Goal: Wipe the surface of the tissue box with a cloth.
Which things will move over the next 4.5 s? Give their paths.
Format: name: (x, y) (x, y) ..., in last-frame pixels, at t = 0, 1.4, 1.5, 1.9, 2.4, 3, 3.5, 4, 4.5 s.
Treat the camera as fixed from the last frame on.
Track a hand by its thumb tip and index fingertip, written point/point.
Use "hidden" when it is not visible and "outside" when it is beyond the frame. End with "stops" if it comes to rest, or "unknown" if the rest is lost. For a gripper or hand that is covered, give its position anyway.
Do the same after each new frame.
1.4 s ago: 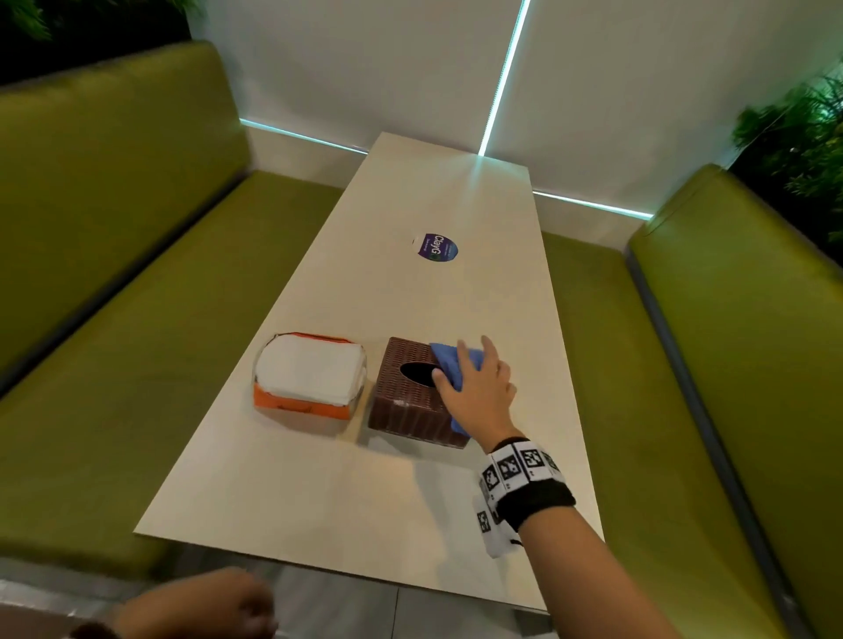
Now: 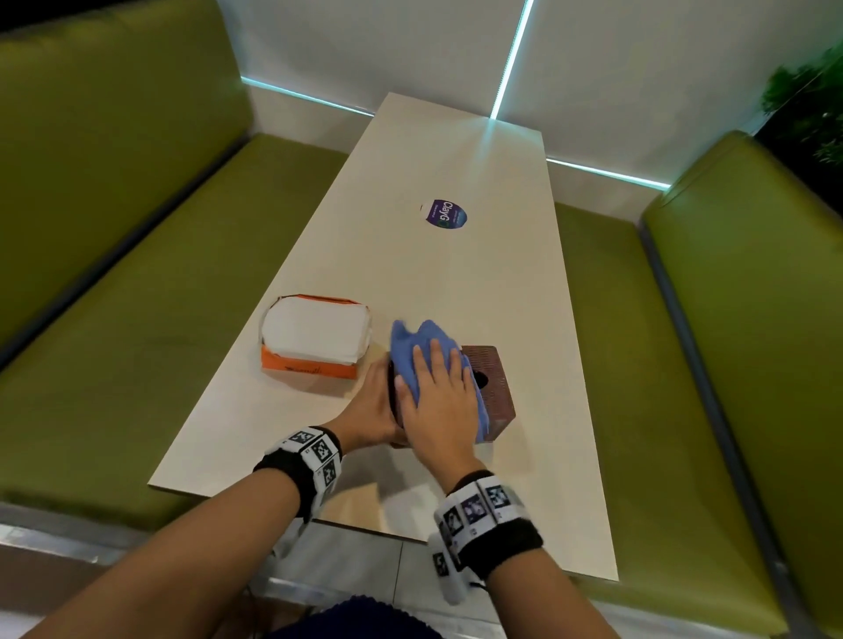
blue cloth: (428, 361) (465, 349) (459, 347) (421, 332) (475, 346) (434, 349) (466, 338) (493, 344) (468, 355)
brown woven tissue box: (457, 393) (437, 394) (436, 395) (447, 392) (446, 393) (444, 394) (438, 394) (440, 392) (446, 391)
right hand: (407, 370)/(420, 344) (454, 358)/(461, 331) (452, 354)/(455, 330) (414, 352)/(418, 329) (491, 328)/(485, 355) (433, 374)/(428, 345) (464, 358)/(463, 331) (478, 365)/(482, 343) (440, 392)/(443, 369)

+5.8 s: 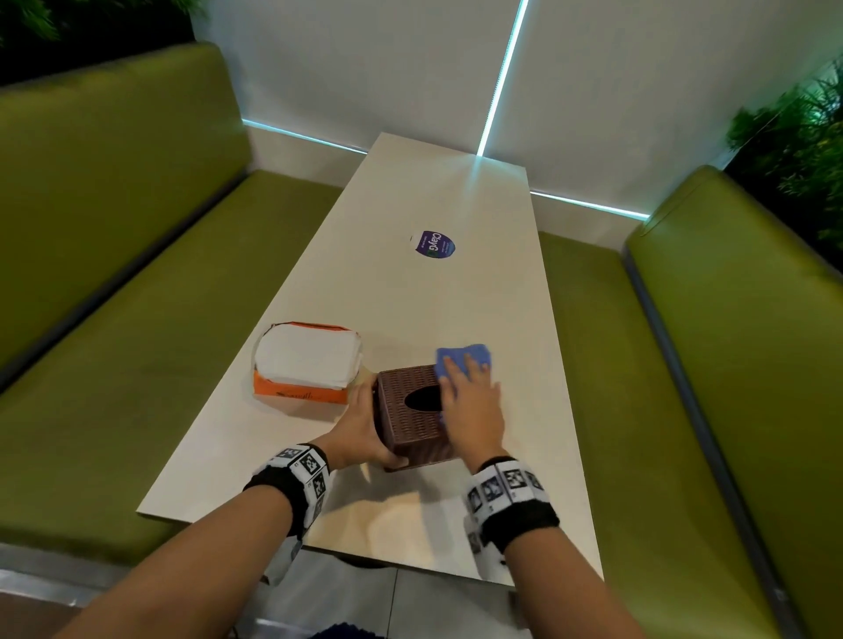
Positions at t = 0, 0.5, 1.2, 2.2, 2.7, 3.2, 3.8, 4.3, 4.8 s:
blue cloth: (462, 361) (514, 408) (506, 396) (495, 371) (399, 371) (386, 368) (436, 360) (478, 360) hidden
brown woven tissue box: (423, 414) (430, 403) (434, 402) (434, 403) (446, 402) (446, 399) (428, 401) (427, 402) (430, 378)
dark brown tissue box base panel: hidden hidden (434, 433) (440, 435) (474, 427) (471, 424) (421, 443) (435, 433) (434, 385)
left hand: (410, 460)/(382, 375) (411, 437)/(389, 370) (412, 439)/(394, 372) (413, 444)/(394, 375) (415, 439)/(392, 377) (413, 434)/(392, 377) (410, 447)/(388, 381) (418, 448)/(390, 375) (408, 417)/(388, 374)
right hand: (445, 375)/(449, 353) (534, 380)/(516, 383) (514, 353)/(498, 371) (496, 346)/(497, 335) (386, 384)/(391, 362) (377, 399)/(375, 384) (425, 377)/(421, 371) (470, 362)/(465, 362) unknown

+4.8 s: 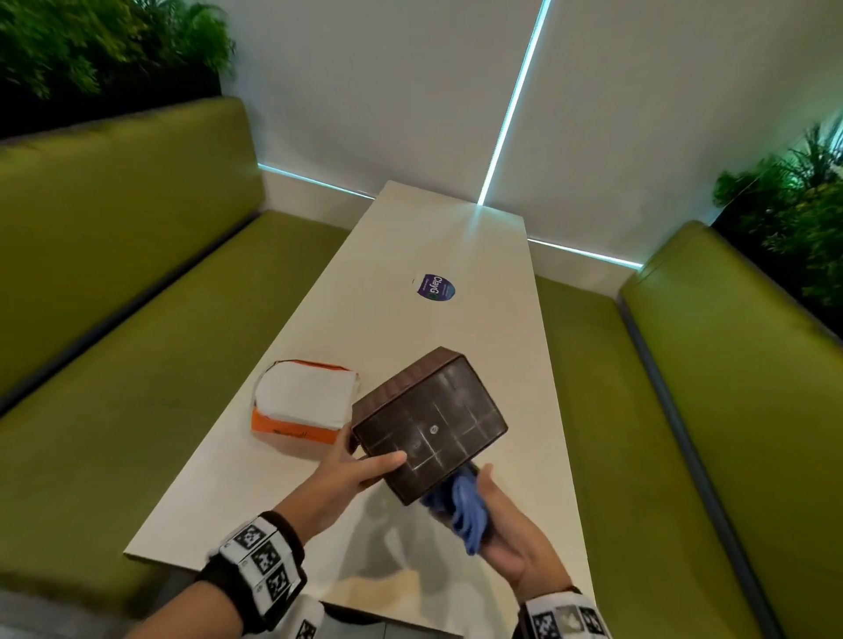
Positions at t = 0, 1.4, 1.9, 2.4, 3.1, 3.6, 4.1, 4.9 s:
blue cloth: hidden (417, 374) (434, 372) (454, 396) (476, 468) (474, 513) (515, 382) (472, 392)
brown woven tissue box: (428, 422) (436, 435) (413, 423) (411, 427) (385, 386) (437, 417) (431, 426) (415, 415)
dark brown tissue box base panel: (432, 428) (418, 483) (417, 468) (418, 472) (389, 389) (437, 433) (435, 460) (438, 455)
left hand: (405, 460)/(387, 416) (443, 455)/(410, 390) (433, 446)/(404, 389) (425, 453)/(400, 395) (375, 398)/(362, 363) (373, 431)/(355, 351) (432, 461)/(402, 377) (421, 471)/(383, 373)

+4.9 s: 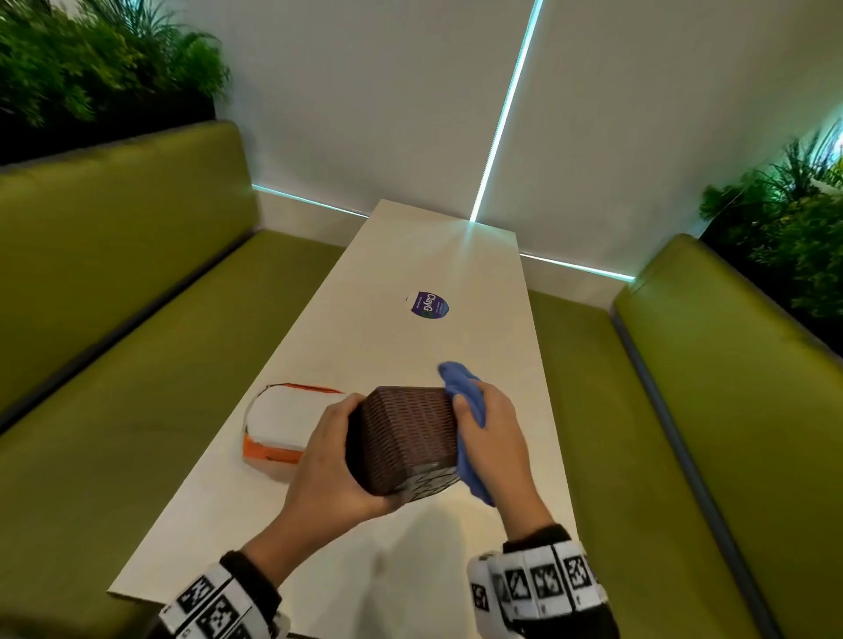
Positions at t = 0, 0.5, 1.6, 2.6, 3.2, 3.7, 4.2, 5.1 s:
blue cloth: (465, 415) (463, 428) (480, 449) (466, 409) (385, 372) (375, 389) (453, 429) (428, 458)
brown woven tissue box: (407, 441) (402, 444) (384, 445) (397, 447) (397, 447) (383, 460) (391, 457) (366, 398)
dark brown tissue box base panel: (431, 482) (411, 478) (386, 455) (399, 478) (380, 505) (374, 509) (391, 455) (366, 394)
left hand: (414, 499)/(375, 399) (402, 482)/(360, 398) (352, 466)/(336, 407) (411, 471)/(380, 396) (409, 476)/(380, 392) (410, 467)/(384, 404) (376, 443)/(379, 415) (343, 381)/(354, 386)
right hand: (457, 391)/(451, 386) (459, 396)/(450, 400) (491, 417)/(479, 396) (451, 378)/(479, 341) (386, 390)/(377, 368) (395, 400)/(378, 394) (461, 391)/(439, 366) (438, 431)/(448, 392)

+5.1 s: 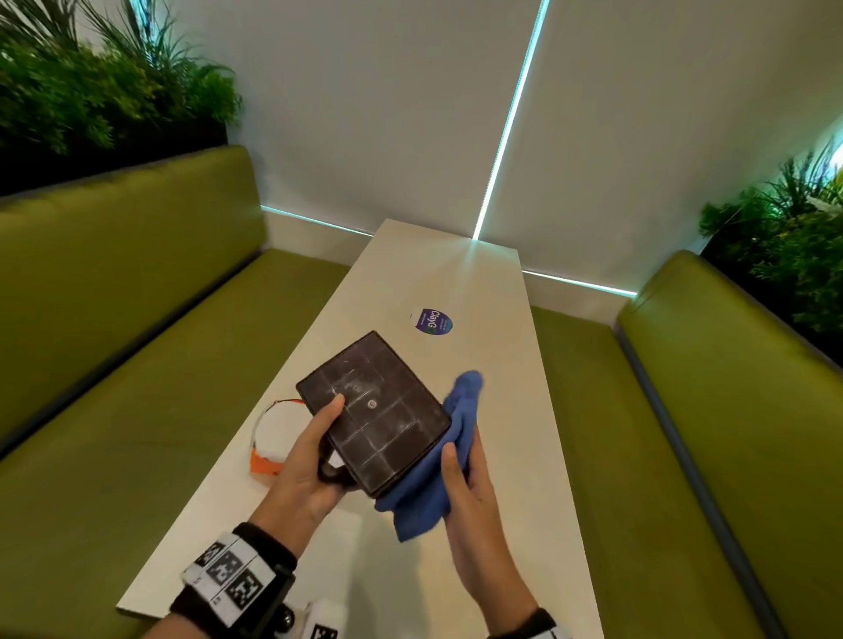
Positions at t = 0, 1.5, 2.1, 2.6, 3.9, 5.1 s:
blue cloth: (433, 472) (497, 505) (369, 483) (395, 479) (475, 445) (500, 476)
brown woven tissue box: (373, 412) (421, 490) (430, 495) (429, 494) (427, 495) (422, 495)
dark brown tissue box base panel: (373, 408) (421, 477) (436, 482) (439, 480) (427, 484) (423, 483)
left hand: (350, 396)/(361, 401) (391, 544)/(369, 442) (391, 533)/(387, 503) (399, 549)/(387, 482) (399, 552)/(377, 456) (393, 554)/(362, 453)
right hand: (443, 445)/(453, 406) (492, 468)/(497, 461) (371, 506)/(368, 482) (406, 496)/(402, 477) (492, 404)/(486, 394) (505, 445)/(495, 440)

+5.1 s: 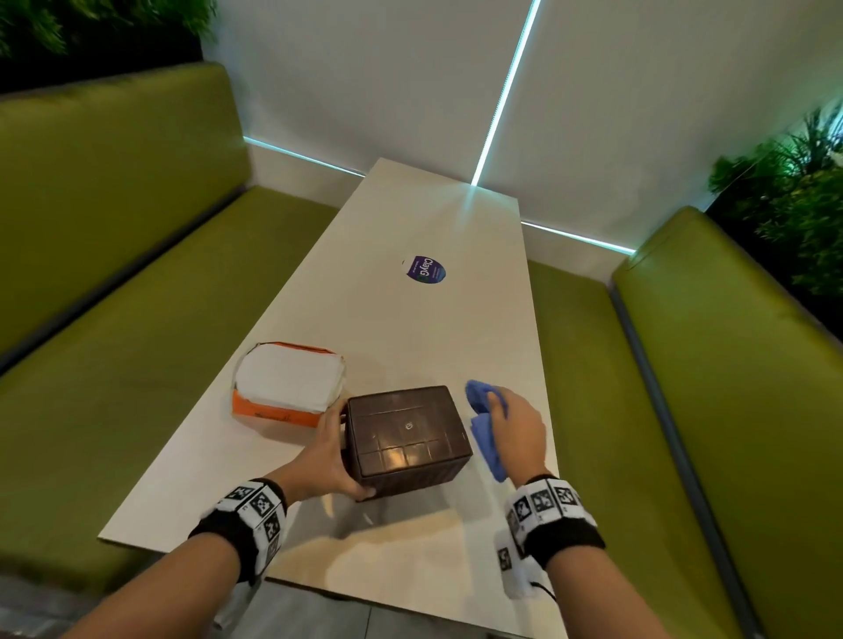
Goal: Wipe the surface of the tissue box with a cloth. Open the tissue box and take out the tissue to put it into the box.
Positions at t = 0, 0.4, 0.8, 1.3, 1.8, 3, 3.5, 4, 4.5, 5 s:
blue cloth: (486, 424) (484, 454) (489, 465) stops
brown woven tissue box: (407, 440) (405, 442) (408, 434) (410, 431) (410, 427) (419, 419) stops
dark brown tissue box base panel: (408, 428) (406, 429) (412, 422) (413, 420) (414, 415) (409, 541) (401, 547) (378, 555) stops
left hand: (376, 495)/(348, 398) (369, 493)/(349, 394) (376, 480)/(374, 392) (378, 476)/(377, 389) (376, 472)/(375, 381) (322, 477)/(334, 446) (292, 489)/(304, 460) (273, 424)/(290, 400) (271, 374)/(291, 359) (267, 403)/(276, 371)
right hand: (493, 394)/(483, 389) (475, 439)/(473, 430) (432, 481)/(422, 385) (430, 481)/(421, 389) (430, 475)/(421, 383) (434, 496)/(424, 493) (424, 498)/(419, 494) (383, 464)/(383, 455) (313, 399)/(306, 391) (289, 397)/(298, 371)

